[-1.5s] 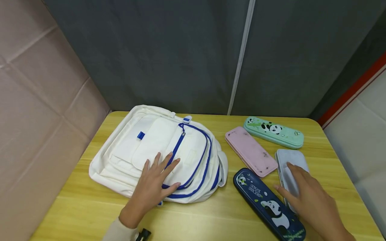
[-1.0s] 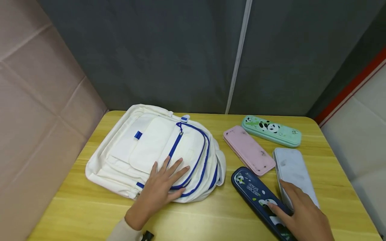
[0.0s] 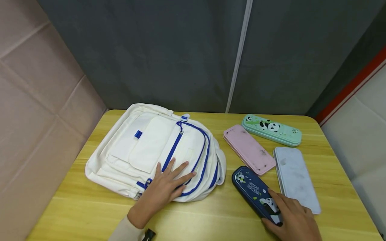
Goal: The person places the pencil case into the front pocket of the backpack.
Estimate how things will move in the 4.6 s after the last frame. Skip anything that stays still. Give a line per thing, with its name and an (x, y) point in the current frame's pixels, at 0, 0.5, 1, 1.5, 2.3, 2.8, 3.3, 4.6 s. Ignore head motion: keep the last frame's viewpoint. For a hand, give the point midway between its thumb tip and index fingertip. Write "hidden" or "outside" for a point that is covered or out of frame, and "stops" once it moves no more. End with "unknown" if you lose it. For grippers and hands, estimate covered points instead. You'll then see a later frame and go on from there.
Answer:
dark blue panda pencil case: (263, 199) (260, 196) (254, 185) (248, 179) (237, 175) (216, 173) (201, 169) (187, 168)
left hand: (190, 182) (188, 179) (182, 176) (174, 170) (169, 167) (164, 163) (158, 160) (156, 157)
right hand: (266, 208) (266, 205) (262, 196) (255, 190) (243, 185) (224, 183) (207, 177) (190, 174)

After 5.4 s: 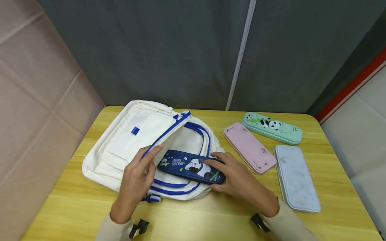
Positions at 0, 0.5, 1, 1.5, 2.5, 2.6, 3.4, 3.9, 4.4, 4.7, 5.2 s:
dark blue panda pencil case: (191, 167) (189, 166) (183, 164) (177, 162) (177, 162) (176, 162) (171, 161) (170, 161) stops
right hand: (207, 175) (209, 176) (201, 174) (195, 172) (198, 173) (197, 173) (185, 172) (179, 171) (175, 171) (173, 171) (171, 170)

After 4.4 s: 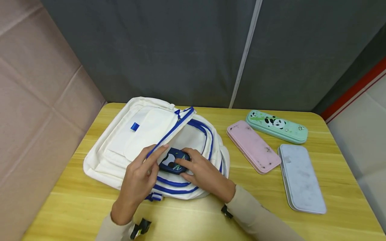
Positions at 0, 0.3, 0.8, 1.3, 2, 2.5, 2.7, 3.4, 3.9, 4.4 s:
right hand: (177, 170) (175, 170) (173, 168) (172, 168) (175, 168) (195, 162) (206, 160) (245, 157) (253, 157) (253, 159)

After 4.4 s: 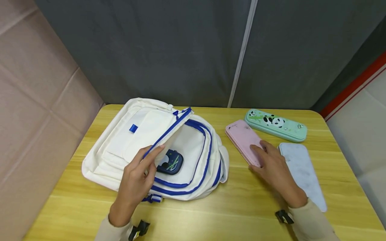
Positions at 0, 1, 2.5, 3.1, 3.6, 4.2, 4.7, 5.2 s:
pink pencil case: (250, 147) (247, 147) (241, 144) (228, 142) (211, 145) (199, 146) (192, 143) (187, 142)
right hand: (252, 158) (250, 161) (249, 159) (239, 158) (222, 160) (210, 159) (203, 155) (195, 153)

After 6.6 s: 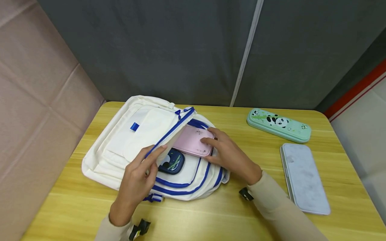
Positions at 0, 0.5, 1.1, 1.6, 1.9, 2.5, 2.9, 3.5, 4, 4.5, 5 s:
pink pencil case: (189, 140) (187, 139) (187, 140) (186, 140) stops
right hand: (202, 152) (196, 149) (199, 150) (197, 148) (195, 148) (189, 148) (186, 147) (183, 146) (184, 146) (202, 147) (236, 150)

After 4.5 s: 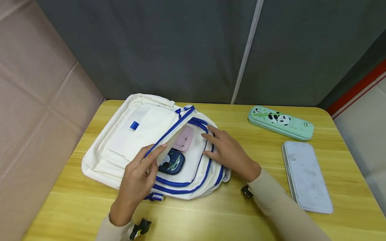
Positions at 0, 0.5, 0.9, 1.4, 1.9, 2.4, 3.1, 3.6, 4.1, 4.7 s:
pale blue-grey pencil case: (307, 177) (307, 177) (307, 177) (307, 177) (305, 176) (305, 176) (305, 177) (288, 172) (271, 167) (265, 165)
right hand: (202, 145) (237, 148) (265, 156) (288, 169) (296, 178) (302, 183) (308, 191) (293, 189) (276, 185) (271, 182)

